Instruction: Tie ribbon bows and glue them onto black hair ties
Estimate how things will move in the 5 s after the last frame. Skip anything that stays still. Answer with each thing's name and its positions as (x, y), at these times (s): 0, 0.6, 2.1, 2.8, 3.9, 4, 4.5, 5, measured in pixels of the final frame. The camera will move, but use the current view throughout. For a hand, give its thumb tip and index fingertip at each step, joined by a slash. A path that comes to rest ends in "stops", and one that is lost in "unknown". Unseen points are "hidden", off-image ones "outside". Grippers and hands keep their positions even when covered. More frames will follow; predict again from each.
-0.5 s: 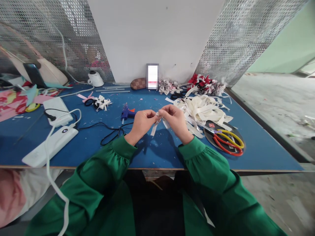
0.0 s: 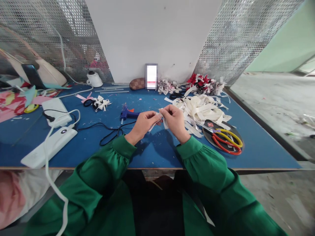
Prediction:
white ribbon bow: (160, 117) (159, 120) (150, 118) (151, 115) (150, 114) (149, 114) (153, 113) (151, 112)
left hand: (164, 116)/(161, 121) (162, 119)/(156, 125) (157, 117)/(151, 122) (156, 114)/(152, 119) (151, 113)/(149, 117) (151, 113)/(150, 117) (154, 115)/(153, 114) (153, 110)/(151, 116)
right hand: (160, 110)/(163, 115) (159, 112)/(163, 118) (153, 112)/(155, 115) (153, 109)/(155, 115) (149, 116)/(153, 120) (148, 116)/(153, 120) (148, 121)/(149, 121) (152, 114)/(152, 121)

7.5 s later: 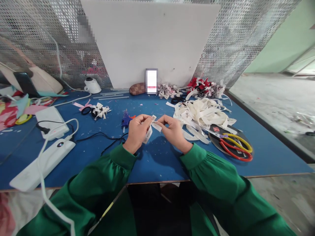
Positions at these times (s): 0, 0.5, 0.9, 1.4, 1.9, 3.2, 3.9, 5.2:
white ribbon bow: (153, 124) (156, 127) (158, 128) (160, 123) (159, 129) (159, 128) stops
left hand: (154, 118)/(153, 122) (157, 121)/(156, 124) (165, 126)/(156, 130) (161, 123)/(156, 127) (163, 127)/(158, 132) (164, 125)/(156, 131) (161, 128)/(155, 135) (162, 123)/(156, 130)
right hand: (155, 122)/(158, 127) (158, 119)/(158, 123) (160, 119)/(162, 125) (164, 114)/(164, 119) (159, 119)/(160, 124) (159, 120)/(161, 124) (157, 122)/(161, 126) (158, 119)/(159, 123)

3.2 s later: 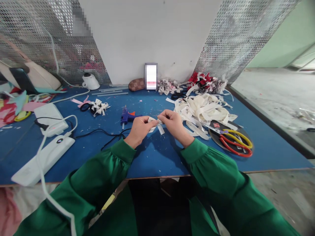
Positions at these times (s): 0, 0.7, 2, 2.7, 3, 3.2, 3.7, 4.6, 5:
white ribbon bow: (157, 124) (158, 125) (156, 123) (153, 119) (151, 122) (152, 119) (155, 118) (155, 119) (156, 117)
left hand: (162, 121)/(155, 127) (160, 124)/(154, 131) (161, 119)/(155, 126) (155, 115)/(152, 119) (155, 116)/(152, 120) (153, 115)/(152, 119) (154, 114)/(153, 118) (154, 112)/(154, 116) (157, 115)/(154, 119)
right hand: (158, 116)/(160, 120) (156, 118)/(160, 122) (157, 115)/(158, 119) (155, 118)/(158, 122) (153, 123)/(156, 127) (154, 118)/(157, 123) (155, 117)/(159, 121) (154, 117)/(156, 120) (159, 113)/(158, 115)

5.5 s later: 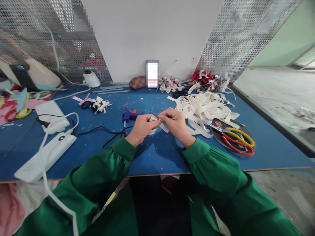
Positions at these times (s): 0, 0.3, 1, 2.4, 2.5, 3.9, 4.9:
left hand: (164, 121)/(156, 126) (162, 121)/(157, 126) (158, 113)/(154, 117) (156, 116)/(153, 122) (157, 115)/(153, 121) (160, 113)/(159, 119) (155, 118)/(155, 122)
right hand: (160, 116)/(159, 119) (159, 116)/(159, 120) (157, 116)/(160, 118) (153, 123)/(161, 126) (153, 120)/(160, 125) (160, 111)/(161, 116) (151, 124)/(159, 126)

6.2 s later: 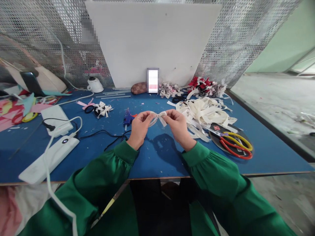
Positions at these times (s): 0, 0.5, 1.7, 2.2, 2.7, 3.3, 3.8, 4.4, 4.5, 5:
white ribbon bow: (158, 117) (154, 116) (160, 125) (160, 119) (157, 120) (158, 120) (161, 126) (163, 135) stops
left hand: (155, 114)/(153, 115) (158, 116)/(157, 119) (155, 120)/(154, 123) (159, 116)/(156, 120) (159, 117)/(157, 120) (159, 117)/(157, 121) (163, 124)/(161, 128) (168, 133)/(166, 138) (168, 134)/(167, 139) (169, 135)/(167, 141)
right hand: (162, 115)/(163, 117) (162, 119)/(158, 117) (153, 128)/(159, 129) (156, 120)/(160, 121) (156, 119)/(162, 123) (158, 118)/(161, 123) (173, 108)/(172, 110) (188, 100)/(186, 101) (188, 103)/(187, 103) (194, 96)/(194, 97)

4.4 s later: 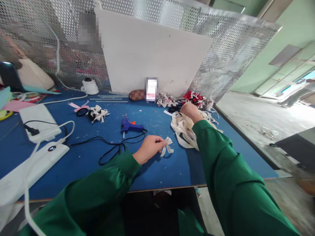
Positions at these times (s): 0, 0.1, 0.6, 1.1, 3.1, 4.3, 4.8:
white ribbon bow: (167, 145) (167, 145) (168, 146) (170, 150) (161, 162) stops
black hair tie: hidden hidden (187, 107) hidden (154, 134) (157, 129) (150, 124)
blue hot glue gun: (128, 126) (128, 126) (128, 126) (128, 126) (128, 126) (125, 125) (162, 110)
left hand: (169, 143)/(166, 148) (168, 143)/(167, 148) (169, 145)/(167, 150) (170, 147)/(167, 152) (157, 133)/(154, 136) (158, 133)/(158, 139) (152, 126)/(151, 128)
right hand: (184, 111)/(182, 111) (183, 114)/(182, 114) (189, 108)/(189, 108) unknown

